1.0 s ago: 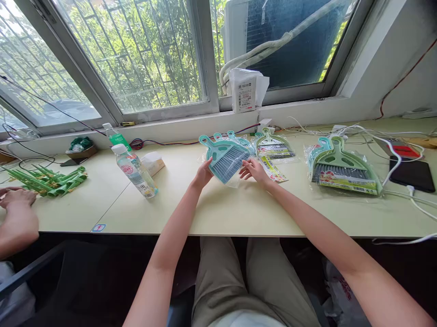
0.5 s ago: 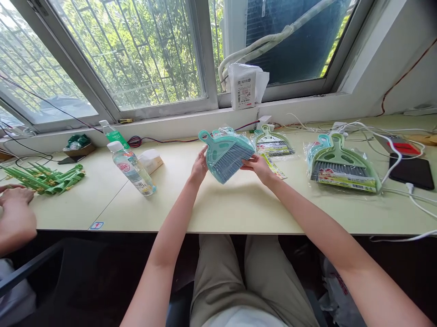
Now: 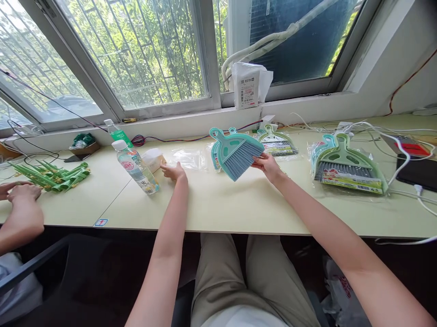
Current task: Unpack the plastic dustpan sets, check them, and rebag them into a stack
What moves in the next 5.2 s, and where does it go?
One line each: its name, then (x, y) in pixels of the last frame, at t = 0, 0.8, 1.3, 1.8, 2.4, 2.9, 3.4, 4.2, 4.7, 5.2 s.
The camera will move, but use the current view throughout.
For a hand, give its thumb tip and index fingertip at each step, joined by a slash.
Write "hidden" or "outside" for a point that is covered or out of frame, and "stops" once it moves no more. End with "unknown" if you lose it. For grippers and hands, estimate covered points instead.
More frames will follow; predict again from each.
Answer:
teal plastic dustpan: (237, 153) (233, 170) (239, 178) (230, 166) (223, 170) (220, 166) (241, 178) (234, 185) (238, 165) (231, 159)
teal hand brush: (238, 155) (233, 172) (238, 180) (274, 164) (262, 175) (253, 172) (241, 179) (234, 185) (238, 167) (232, 161)
printed label card: (275, 168) (275, 168) (275, 168) (275, 168) (275, 168) (275, 168) (275, 168) (275, 168) (275, 168) (266, 171)
right hand: (251, 156)/(252, 154) (250, 159)/(243, 154) (242, 161)/(243, 167) (271, 145)/(260, 155) (261, 161)/(262, 162) (253, 153)/(252, 155) (241, 161)/(241, 155) (233, 170)/(235, 164) (264, 161)/(260, 155) (263, 162)/(263, 160)

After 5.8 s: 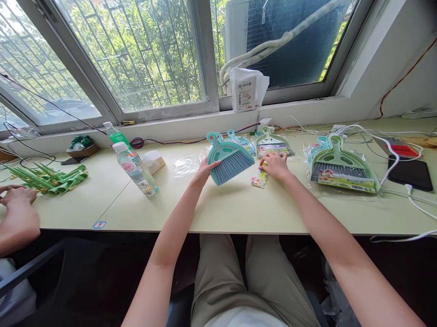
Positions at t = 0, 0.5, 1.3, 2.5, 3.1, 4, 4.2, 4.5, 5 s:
teal plastic dustpan: (229, 160) (229, 161) (234, 163) (240, 155) (238, 151) (234, 157) (234, 154) (243, 146) (239, 153)
teal hand brush: (229, 162) (230, 162) (234, 164) (240, 155) (239, 151) (234, 157) (234, 154) (243, 146) (239, 153)
clear plastic bag: (186, 166) (186, 166) (186, 166) (182, 163) (175, 129) (211, 138) (216, 135) (237, 140) (234, 147)
printed label card: (261, 177) (257, 178) (238, 171) (239, 161) (237, 155) (229, 164) (230, 161) (242, 156) (240, 160)
left hand: (222, 161)/(220, 154) (223, 161)/(220, 155) (234, 171)/(228, 158) (188, 168)/(188, 167) (175, 147)/(175, 143) (222, 157)/(221, 150) (210, 149)/(203, 143) (233, 162)/(236, 160) (236, 165)/(222, 152)
right hand: (259, 166)/(261, 167) (258, 169)/(262, 168) (241, 161)/(246, 164) (245, 161)/(247, 158) (246, 157)/(245, 154) (239, 163)/(240, 160) (241, 162)/(241, 160) (246, 157)/(248, 157) (240, 161)/(243, 160)

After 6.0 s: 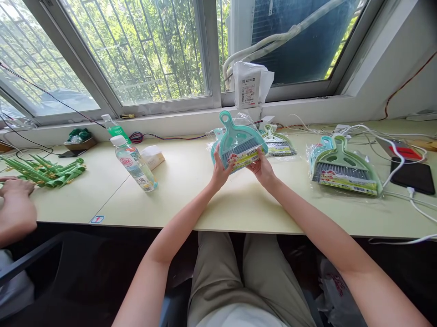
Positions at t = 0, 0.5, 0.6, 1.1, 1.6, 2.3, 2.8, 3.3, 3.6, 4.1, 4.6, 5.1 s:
teal plastic dustpan: (241, 145) (238, 145) (240, 146) (250, 143) (240, 152) (237, 149) (232, 153) (236, 154) (245, 148) (229, 152) (232, 138) (235, 125)
teal hand brush: (242, 146) (238, 146) (240, 147) (250, 143) (241, 153) (238, 150) (232, 154) (235, 155) (245, 149) (228, 153) (232, 138) (235, 125)
clear plastic bag: (240, 143) (237, 143) (239, 144) (250, 142) (240, 152) (237, 150) (232, 154) (235, 155) (244, 150) (228, 152) (232, 137) (235, 124)
printed label card: (245, 157) (243, 157) (245, 157) (253, 153) (245, 160) (241, 156) (234, 157) (240, 162) (248, 152) (231, 159) (234, 146) (236, 138)
right hand: (257, 148)/(252, 151) (247, 154)/(247, 152) (245, 157)/(249, 153) (251, 154)/(258, 150) (243, 160)/(248, 156) (246, 155)/(247, 157) (250, 154)/(250, 154) unknown

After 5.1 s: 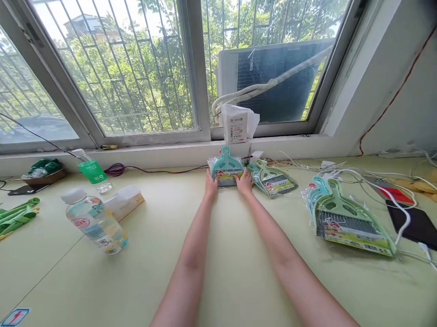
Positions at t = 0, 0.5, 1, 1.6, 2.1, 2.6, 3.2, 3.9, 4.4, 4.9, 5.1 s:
teal plastic dustpan: (227, 168) (237, 208) stops
teal hand brush: (227, 169) (242, 211) stops
clear plastic bag: (227, 169) (242, 213) stops
printed label card: (227, 175) (236, 205) stops
green plastic dustpan: (348, 223) (348, 223) (350, 216) (277, 191) (234, 211) (233, 206) (220, 191) (225, 193) (228, 196) (233, 196) (229, 196)
green hand brush: (348, 223) (348, 223) (350, 217) (278, 196) (234, 213) (233, 209) (223, 193) (227, 196) (229, 200) (234, 198) (230, 199)
clear plastic bag: (348, 227) (348, 227) (352, 222) (279, 199) (234, 218) (233, 213) (220, 193) (225, 195) (225, 197) (149, 204) (153, 218)
printed label card: (356, 240) (356, 240) (357, 235) (283, 242) outside outside (266, 246) (294, 290) stops
left hand: (217, 176)/(208, 167) (224, 190)/(217, 178) (214, 191)/(212, 183) (233, 192)/(240, 189) (220, 205)/(222, 205) (217, 205)/(219, 203) (212, 205)/(209, 189) (223, 206)/(224, 198) (206, 188)/(216, 190) (153, 208)/(132, 207) (200, 188)/(197, 181)
right hand: (235, 173)/(245, 166) (273, 188)/(268, 184) (341, 192)/(353, 201) (286, 164)/(282, 165) (242, 204)/(235, 199) unknown

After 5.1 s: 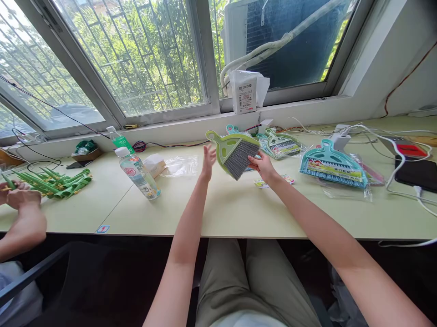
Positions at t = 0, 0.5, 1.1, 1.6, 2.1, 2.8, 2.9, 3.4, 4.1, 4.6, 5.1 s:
green plastic dustpan: (236, 153) (246, 161) (220, 171) (211, 176) (236, 167) (248, 181) (249, 181) (242, 170) (219, 155) (231, 155) (239, 157)
green hand brush: (238, 155) (244, 168) (264, 174) (266, 172) (241, 169) (247, 183) (248, 183) (242, 172) (222, 157) (233, 156) (240, 158)
printed label card: (274, 183) (274, 183) (274, 183) (274, 183) (274, 183) (274, 183) (274, 183) (274, 183) (278, 188) (244, 163) (244, 166)
left hand: (212, 149)/(210, 145) (237, 155)/(237, 152) (207, 156)/(210, 160) (202, 165)/(202, 167) (225, 151)/(230, 154) (246, 167)/(249, 161) (246, 167)/(248, 161) (235, 167)/(237, 165) (217, 156)/(213, 155) (228, 154)/(223, 152) (241, 166)/(232, 151)
right hand: (247, 157)/(251, 154) (247, 155)/(245, 156) (264, 155)/(263, 161) (266, 158)/(267, 159) (245, 152)/(248, 154) (241, 169)/(239, 164) (240, 169)/(240, 164) (257, 160)/(257, 160) (272, 191)/(273, 178) (241, 160)/(244, 163) (246, 163)/(255, 159)

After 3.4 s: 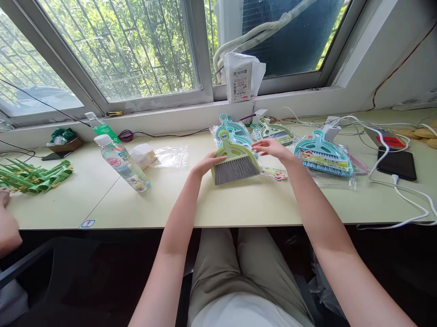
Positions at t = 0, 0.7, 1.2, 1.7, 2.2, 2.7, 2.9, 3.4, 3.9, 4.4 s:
green plastic dustpan: (234, 161) (211, 145) (224, 145) (232, 148) (234, 147) (231, 151) (230, 152) (233, 151) (237, 141) (239, 140)
green hand brush: (234, 163) (214, 147) (225, 146) (233, 149) (234, 148) (231, 152) (231, 152) (233, 152) (238, 143) (239, 142)
clear plastic bag: (170, 156) (170, 156) (170, 156) (170, 156) (170, 156) (190, 149) (197, 135) (214, 140) (228, 132) (233, 136)
printed label card: (274, 174) (270, 177) (235, 150) (237, 154) (236, 152) (234, 155) (234, 155) (235, 155) (240, 148) (244, 146)
left hand: (228, 158)/(229, 156) (209, 147)/(205, 145) (220, 144)/(216, 142) (234, 157)/(224, 141) (194, 144)/(191, 141) (180, 153)/(187, 149) (193, 146)/(198, 142) (221, 147)/(219, 135) (224, 144)/(225, 144) (235, 148)/(214, 132)
right hand: (250, 150)/(249, 150) (263, 181)/(264, 168) (233, 150)/(236, 154) (238, 153)/(247, 149) (238, 150)/(242, 148) (236, 153)/(238, 150) (236, 154)/(238, 150) (234, 153)/(239, 150) (239, 148)/(243, 149) (240, 149)/(244, 149)

